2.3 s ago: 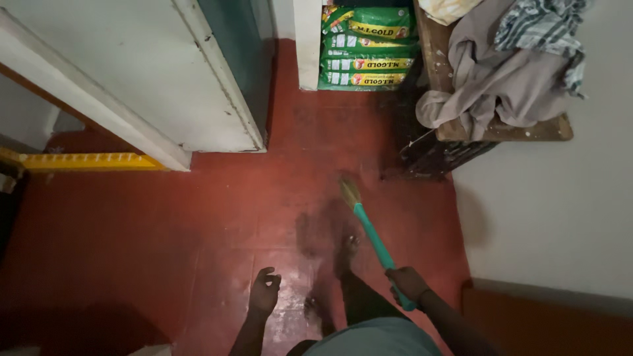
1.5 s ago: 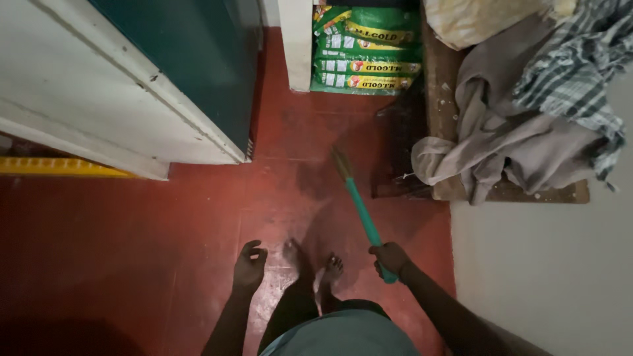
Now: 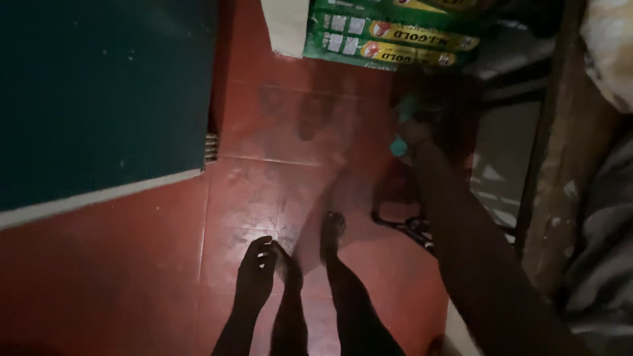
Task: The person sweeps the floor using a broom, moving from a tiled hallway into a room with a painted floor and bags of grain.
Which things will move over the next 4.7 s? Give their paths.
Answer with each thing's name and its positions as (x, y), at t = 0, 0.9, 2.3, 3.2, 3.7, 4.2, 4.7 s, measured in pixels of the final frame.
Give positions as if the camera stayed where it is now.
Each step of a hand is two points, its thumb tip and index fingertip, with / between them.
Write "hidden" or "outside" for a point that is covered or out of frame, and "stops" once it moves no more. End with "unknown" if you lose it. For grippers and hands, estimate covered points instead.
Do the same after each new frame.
grass broom with teal handle: (407, 111) (450, 77) (357, 152) (328, 169) (355, 141) (289, 277) (322, 202)
left hand: (272, 251)/(269, 238) (260, 152)/(261, 137) (254, 219)/(248, 208) (235, 266)/(228, 258) (257, 289)/(249, 282) outside outside
right hand: (405, 111)/(397, 112) (419, 87)/(414, 87) (378, 195)/(378, 189) (367, 213)/(367, 201) (403, 179)/(403, 173) (359, 270)/(359, 259) (366, 228)/(374, 221)

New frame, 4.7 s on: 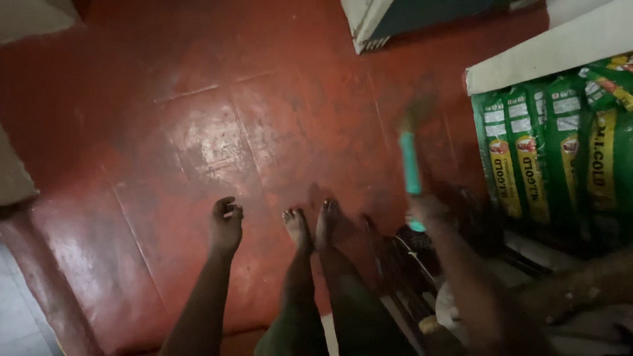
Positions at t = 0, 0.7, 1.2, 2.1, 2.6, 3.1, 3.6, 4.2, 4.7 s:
grass broom with teal handle: (408, 153) (432, 174) (347, 157) (338, 180) (336, 224) (386, 215) (349, 177) (348, 177) (317, 161)
left hand: (239, 209)/(233, 203) (241, 224)/(234, 216) (235, 240)/(228, 232) (190, 277)/(185, 269) (192, 273)/(186, 264) (186, 266)/(179, 257) (191, 252)/(184, 245) (216, 215)/(208, 205) (123, 206)/(116, 197)
right hand: (406, 198)/(408, 204) (420, 204)/(418, 210) (373, 221)/(379, 221) (347, 248)/(352, 245) (337, 255)/(341, 259) (362, 246)/(362, 252) (351, 229)/(353, 235) (350, 211)/(353, 219) (309, 191)/(312, 195)

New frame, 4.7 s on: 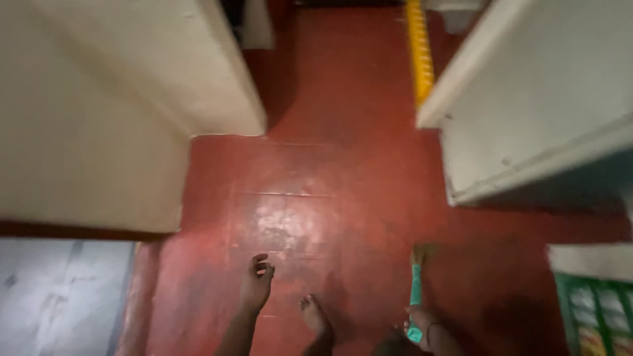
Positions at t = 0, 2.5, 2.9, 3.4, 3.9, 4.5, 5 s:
grass broom with teal handle: (416, 282) (348, 195) (401, 255) (460, 330) (497, 316) (569, 354) outside
right hand: (404, 306)/(405, 310) (354, 227)/(357, 236) (397, 300)/(396, 310) outside outside outside outside

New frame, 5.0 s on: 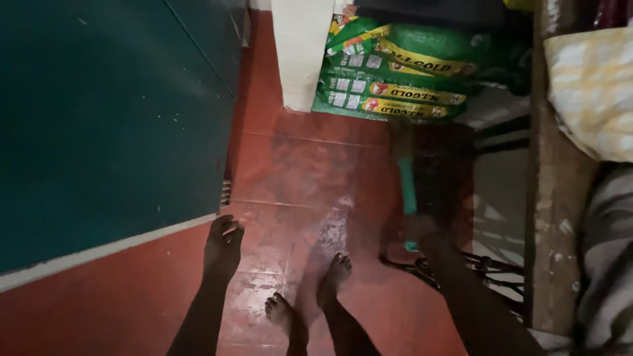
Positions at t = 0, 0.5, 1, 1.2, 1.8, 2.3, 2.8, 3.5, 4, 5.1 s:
grass broom with teal handle: (407, 176) (320, 208) (352, 206) (339, 222) (361, 241) (346, 273) (387, 289) (393, 292) (334, 299) (309, 274)
left hand: (241, 226)/(232, 215) (244, 218)/(235, 209) (239, 245)/(231, 235) (239, 253)/(231, 242) (239, 288)/(233, 276) (241, 292)/(232, 277) (235, 304)/(226, 288) (237, 292)/(232, 279) (252, 309)/(249, 295) (223, 318)/(218, 306)
right hand: (393, 228)/(392, 230) (366, 277)/(364, 265) (376, 266)/(379, 259) (387, 290)/(390, 278) (393, 312)/(394, 304) (365, 333)/(369, 331) (376, 333)/(376, 334) (374, 338)/(379, 338) outside (332, 336)/(343, 333)

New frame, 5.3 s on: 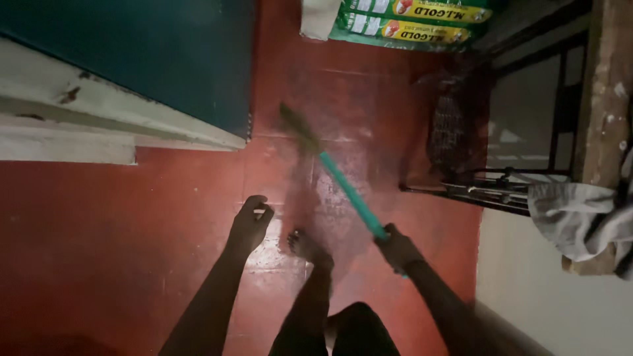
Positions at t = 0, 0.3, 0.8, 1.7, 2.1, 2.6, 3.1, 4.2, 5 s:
grass broom with teal handle: (338, 176) (406, 154) (359, 142) (395, 100) (343, 110) (338, 109) (318, 67) outside outside
left hand: (272, 211)/(264, 201) (274, 194)/(262, 179) (267, 185)/(252, 174) (285, 175)/(270, 172) (296, 170)/(280, 165) (286, 147)/(273, 142) (295, 118)/(285, 112) (294, 68)/(280, 70) (305, 126)/(293, 127)
right hand: (375, 237)/(382, 237) (418, 206)/(421, 219) (402, 193)/(407, 200) (417, 158)/(424, 167) (404, 138)/(409, 146) (401, 130)/(407, 134) (376, 99)/(381, 107) outside outside

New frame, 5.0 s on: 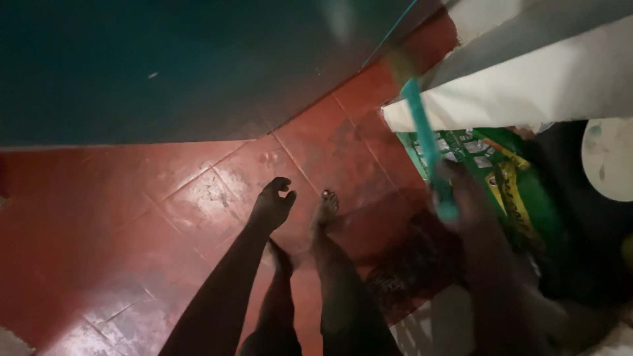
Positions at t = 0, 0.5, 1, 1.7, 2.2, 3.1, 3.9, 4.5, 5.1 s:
grass broom with teal handle: (417, 111) (421, 65) (364, 135) (424, 71) (345, 167) (368, 96) (343, 111) (341, 143) (402, 170)
left hand: (295, 192)/(288, 182) (304, 174)/(299, 163) (307, 181)/(302, 165) (299, 168)/(294, 150) (296, 192)/(290, 174) (294, 199)/(289, 184) (290, 211)/(286, 198) (274, 243)/(271, 230) (248, 273)/(243, 260)
right hand: (451, 163)/(439, 166) (411, 89)/(406, 90) (382, 189)/(379, 187) (409, 92)/(406, 90) (349, 207)/(349, 208) (358, 136)/(357, 137) (364, 161)/(366, 153) (401, 174)/(389, 163) (355, 245)/(351, 230)

